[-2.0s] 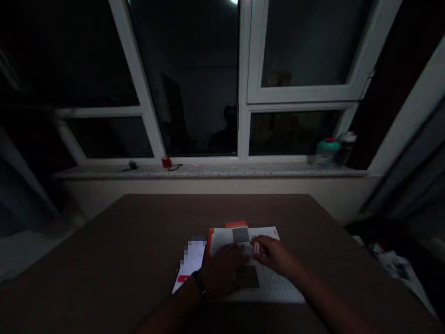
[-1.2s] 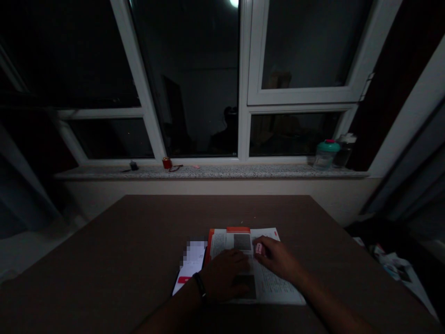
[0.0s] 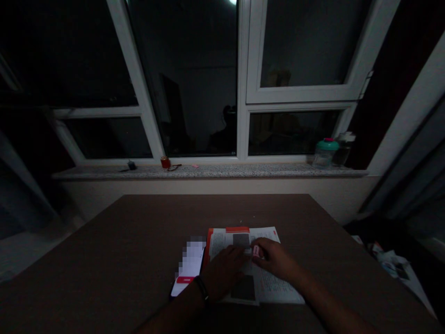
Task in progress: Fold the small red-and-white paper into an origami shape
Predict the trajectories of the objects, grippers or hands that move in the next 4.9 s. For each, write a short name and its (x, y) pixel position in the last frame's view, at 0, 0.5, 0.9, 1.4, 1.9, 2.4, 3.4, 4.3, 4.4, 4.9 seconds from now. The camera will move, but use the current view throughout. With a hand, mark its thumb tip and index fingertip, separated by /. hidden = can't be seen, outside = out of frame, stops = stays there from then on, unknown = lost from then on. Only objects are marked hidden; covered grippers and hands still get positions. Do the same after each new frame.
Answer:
small printed paper with red edge: (241, 263) (241, 264) (239, 266) (237, 269) (237, 270) (237, 269) (238, 273) stops
small pink-and-white eraser: (256, 250) (254, 240) (254, 249) (253, 250) (254, 242) (255, 238) (253, 248) (254, 243) (254, 249) (254, 238)
right hand: (256, 259)/(252, 249) (255, 247)/(250, 238) (256, 257)/(249, 246) (255, 257)/(248, 246) (255, 249)/(249, 237) (256, 243)/(251, 231) (254, 246)/(246, 245) (254, 245)/(246, 238) (255, 251)/(245, 242) (254, 240)/(248, 235)

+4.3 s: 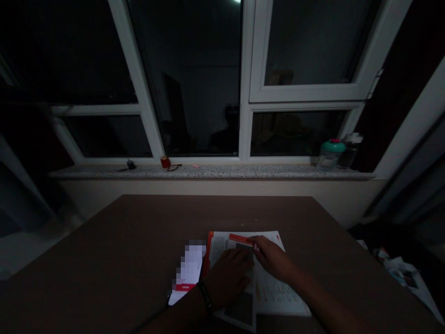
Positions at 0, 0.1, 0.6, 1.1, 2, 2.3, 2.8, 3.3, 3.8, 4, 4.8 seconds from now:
small printed paper with red edge: (239, 278) (239, 280) (238, 280) (237, 282) (241, 282) (239, 270) (242, 264) (234, 277) stops
small pink-and-white eraser: (256, 248) (255, 254) (256, 241) (257, 242) (259, 247) (257, 257) (258, 254) (259, 247) (256, 249) (256, 250) (261, 243)
left hand: (247, 281)/(255, 267) (247, 282)/(256, 267) (247, 285)/(257, 267) (249, 289)/(257, 270) (245, 286)/(255, 264) (241, 282)/(244, 251) (246, 300)/(247, 255) (248, 295)/(251, 267) (248, 300)/(254, 269) (248, 300)/(252, 270) (248, 293)/(252, 268)
right hand: (256, 249)/(247, 242) (256, 256)/(247, 246) (256, 244)/(250, 238) (257, 245)/(251, 240) (259, 249)/(251, 243) (259, 263)/(248, 255) (259, 259)/(252, 255) (258, 250)/(252, 240) (255, 264)/(249, 262) (257, 252)/(253, 252) (262, 244)/(259, 244)

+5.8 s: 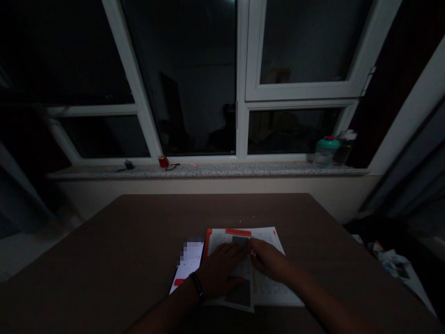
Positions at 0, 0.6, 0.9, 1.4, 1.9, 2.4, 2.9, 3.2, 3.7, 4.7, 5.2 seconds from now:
small printed paper with red edge: (238, 267) (245, 263) (252, 258) (250, 261) (244, 265) (243, 263) (246, 265) (246, 266) (248, 262) (246, 275) (242, 270)
small pink-and-white eraser: hidden (255, 250) (261, 243) (260, 246) (257, 247) (268, 237) hidden hidden hidden (263, 250) (267, 247)
left hand: (246, 285)/(251, 253) (241, 280)/(248, 254) (232, 270)/(242, 251) (233, 259)/(234, 259) (241, 264)/(244, 243) (244, 278)/(250, 249) (236, 269)/(247, 254) (233, 261)/(243, 261) (247, 284)/(247, 261) (237, 258)/(240, 257) (242, 270)/(241, 260)
right hand: (255, 258)/(250, 256) (256, 253)/(253, 253) (261, 247)/(258, 247) (260, 250)/(257, 249) (255, 254)/(253, 254) (261, 235)/(266, 244) (268, 235)/(272, 240) (271, 235)/(271, 238) (268, 229)/(264, 232) (255, 250)/(253, 257) (260, 245)/(260, 253)

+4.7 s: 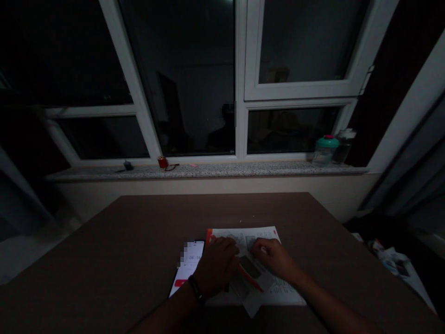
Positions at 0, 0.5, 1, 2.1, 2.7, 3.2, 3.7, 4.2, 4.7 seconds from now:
small printed paper with red edge: (246, 275) (243, 270) (242, 269) (246, 257) (244, 259) (242, 251) stops
left hand: (237, 258)/(241, 257) (242, 270)/(242, 260) (240, 263)/(243, 257) (233, 245)/(234, 248) (232, 247)/(234, 248) (234, 249)/(235, 250) (239, 255)/(239, 247) (239, 258)/(243, 252) (238, 258)/(241, 255)
right hand: (256, 250)/(253, 256) (260, 245)/(260, 253) (258, 254)/(259, 258) (255, 248)/(254, 250) (252, 252)/(249, 250) (255, 249)/(255, 251) (252, 251)/(251, 251) (248, 254)/(247, 250) (245, 259)/(241, 256)

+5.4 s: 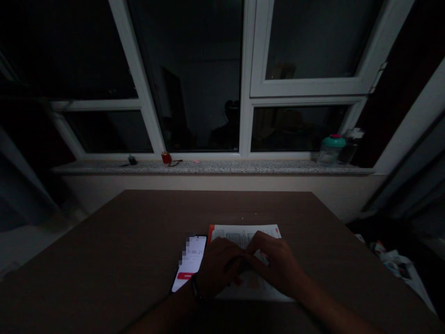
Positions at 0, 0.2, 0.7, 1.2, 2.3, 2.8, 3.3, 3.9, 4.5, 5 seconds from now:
small pink-and-white eraser: hidden hidden hidden (269, 231) (258, 240) hidden hidden hidden hidden (265, 254)
left hand: (243, 257)/(245, 258) (242, 257)/(245, 258) (244, 258)/(245, 258) (236, 244)/(238, 236) (234, 252)/(237, 251) (232, 254)/(236, 253) (232, 254)/(236, 252) (238, 261)/(246, 263) (242, 269)/(247, 263) (253, 285)/(251, 263)
right hand: (248, 256)/(249, 260) (248, 259)/(247, 256) (248, 256)/(248, 259) (256, 229)/(258, 236) (254, 242)/(253, 246) (253, 245)/(252, 246) (252, 261)/(250, 246) (247, 253)/(246, 247) (249, 282)/(241, 252) (263, 266)/(252, 250)

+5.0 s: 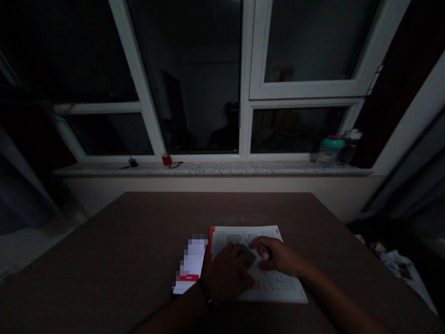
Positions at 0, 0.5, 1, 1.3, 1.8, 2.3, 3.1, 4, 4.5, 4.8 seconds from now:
small pink-and-white eraser: (266, 255) (259, 252) (257, 244) (259, 240) (258, 240) (256, 238) (261, 234) (251, 249) (254, 242) (254, 250)
left hand: (254, 286)/(253, 264) (252, 285)/(256, 261) (247, 283)/(256, 264) (246, 283)/(255, 263) (249, 284)/(257, 271) (249, 285)/(257, 271) (247, 280)/(258, 263) (246, 278)/(255, 261) (248, 281)/(257, 263) (247, 285)/(260, 267)
right hand: (264, 267)/(252, 251) (267, 256)/(254, 250) (259, 245)/(261, 250) (261, 240)/(258, 242) (257, 245)/(256, 238) (255, 244)/(253, 239) (259, 237)/(258, 233) (252, 258)/(251, 249) (254, 250)/(253, 241) (253, 257)/(254, 249)

